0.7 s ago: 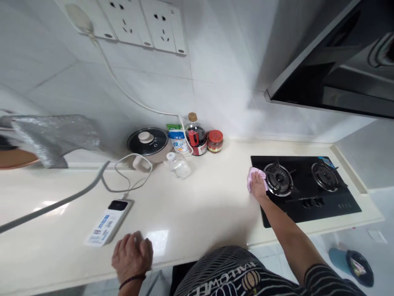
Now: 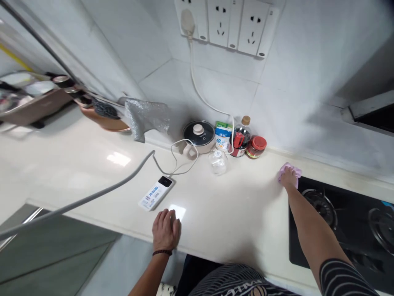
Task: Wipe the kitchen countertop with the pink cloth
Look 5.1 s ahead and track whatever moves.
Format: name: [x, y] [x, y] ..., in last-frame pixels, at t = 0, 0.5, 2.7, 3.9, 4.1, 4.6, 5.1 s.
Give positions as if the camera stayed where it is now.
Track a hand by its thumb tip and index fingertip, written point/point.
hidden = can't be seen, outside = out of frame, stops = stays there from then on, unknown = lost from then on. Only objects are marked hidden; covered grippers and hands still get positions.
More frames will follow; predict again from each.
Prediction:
pink cloth: [289, 173] [245, 181] [268, 240] stops
clear plastic bottle: [218, 162] [218, 162] [218, 160] [225, 193] [219, 198] [225, 179] [207, 164]
left hand: [175, 220]/[173, 210] [175, 221]/[174, 210] [223, 172]/[212, 154] [214, 202]/[221, 187] [214, 205]/[222, 191] [221, 190]/[220, 171] [211, 174]/[199, 160]
right hand: [282, 172]/[284, 165] [239, 189]/[237, 178] [270, 238]/[272, 232] [273, 234]/[273, 234] stops

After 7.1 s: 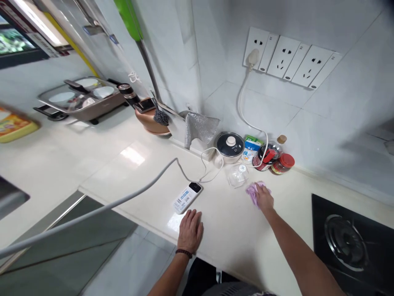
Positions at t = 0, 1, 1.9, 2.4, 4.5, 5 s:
pink cloth: [256, 192] [240, 227] [264, 200] [279, 184] [293, 251] [292, 261]
right hand: [258, 190]/[256, 182] [243, 228]/[240, 221] [262, 209]/[258, 197] [276, 189]/[275, 181] [287, 257]/[289, 243] [286, 271]/[286, 253]

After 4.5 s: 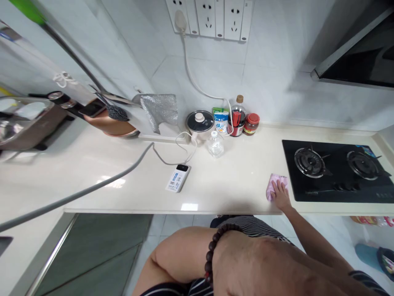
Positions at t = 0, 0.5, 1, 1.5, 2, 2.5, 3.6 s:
pink cloth: [276, 185] [277, 192] [277, 159] [264, 189] [237, 159] [235, 173] [226, 193]
right hand: [272, 191]/[272, 182] [274, 199]/[272, 189] [273, 162]/[273, 155] [262, 199]/[256, 190] [233, 166]/[231, 157] [233, 182]/[230, 173] [225, 208]/[221, 195]

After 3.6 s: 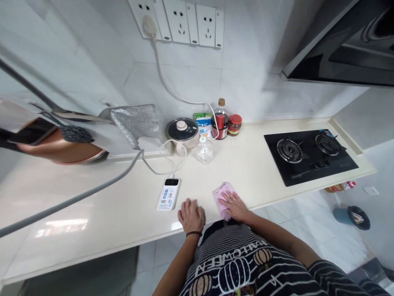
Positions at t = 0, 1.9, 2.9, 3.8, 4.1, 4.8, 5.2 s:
pink cloth: [223, 197] hidden [255, 168] [251, 170] [263, 173] [274, 180] [239, 174]
clear plastic bottle: [204, 150] [215, 171] [206, 156] stops
left hand: [199, 207]/[196, 200] [216, 183]/[209, 167] [192, 197]/[193, 191] [194, 209]/[194, 200] [197, 188]/[197, 179] [201, 186]/[196, 176] [199, 186]/[196, 175]

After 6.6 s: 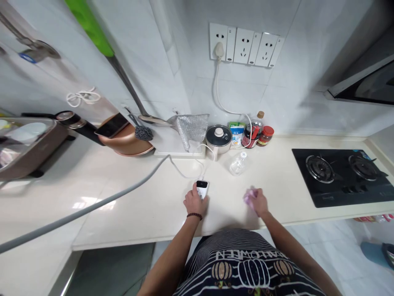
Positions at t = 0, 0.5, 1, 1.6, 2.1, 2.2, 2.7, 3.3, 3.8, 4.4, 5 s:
pink cloth: [251, 197] [253, 195] [217, 167] [280, 185] [286, 169] [275, 160] [256, 167] [233, 182] [233, 170] [221, 171] [195, 192]
clear plastic bottle: [238, 164] [238, 164] [238, 164] [234, 166] [234, 166] [233, 169] [223, 185] [213, 174] [193, 163] [199, 159] [200, 159]
white power bank: [200, 192] [173, 187] [171, 188] [170, 192] stops
left hand: [204, 195]/[193, 184] [179, 188]/[164, 181] [177, 191]/[162, 185] [235, 180]/[225, 162] [240, 172]/[230, 160] [236, 177]/[227, 164] [226, 191]/[225, 178] [218, 182]/[206, 169] [202, 167]/[187, 159] [204, 165]/[187, 155] [179, 221]/[180, 215]
right hand: [250, 196]/[251, 194] [249, 200]/[247, 197] [208, 173]/[208, 172] [275, 185]/[275, 185] [281, 163]/[279, 164] [269, 156]/[268, 157] [255, 173]/[252, 170] [233, 187]/[229, 182] [232, 174]/[230, 171] [219, 175]/[218, 171] [195, 198]/[190, 195]

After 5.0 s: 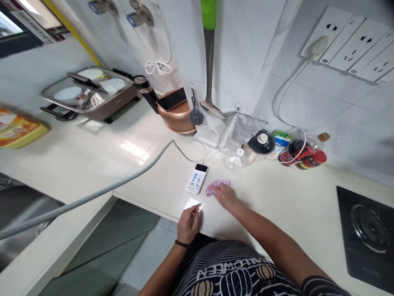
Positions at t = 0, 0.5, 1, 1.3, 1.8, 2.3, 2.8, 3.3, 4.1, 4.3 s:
pink cloth: [217, 187] [216, 214] [271, 187] [226, 206] [296, 243] [242, 208] [304, 207] [242, 191] [264, 170] [250, 171]
left hand: [198, 212]/[199, 206] [203, 211]/[203, 202] [209, 212]/[212, 199] [209, 212]/[212, 199] [210, 212]/[213, 198] [217, 215]/[222, 204] [215, 215]/[221, 205] stops
right hand: [216, 193]/[212, 188] [212, 221]/[208, 217] [267, 188]/[269, 183] [224, 211]/[220, 205] [292, 247]/[291, 238] [239, 215]/[238, 205] [302, 208]/[305, 206] [240, 196]/[238, 187] [260, 171]/[261, 166] [248, 174]/[246, 168]

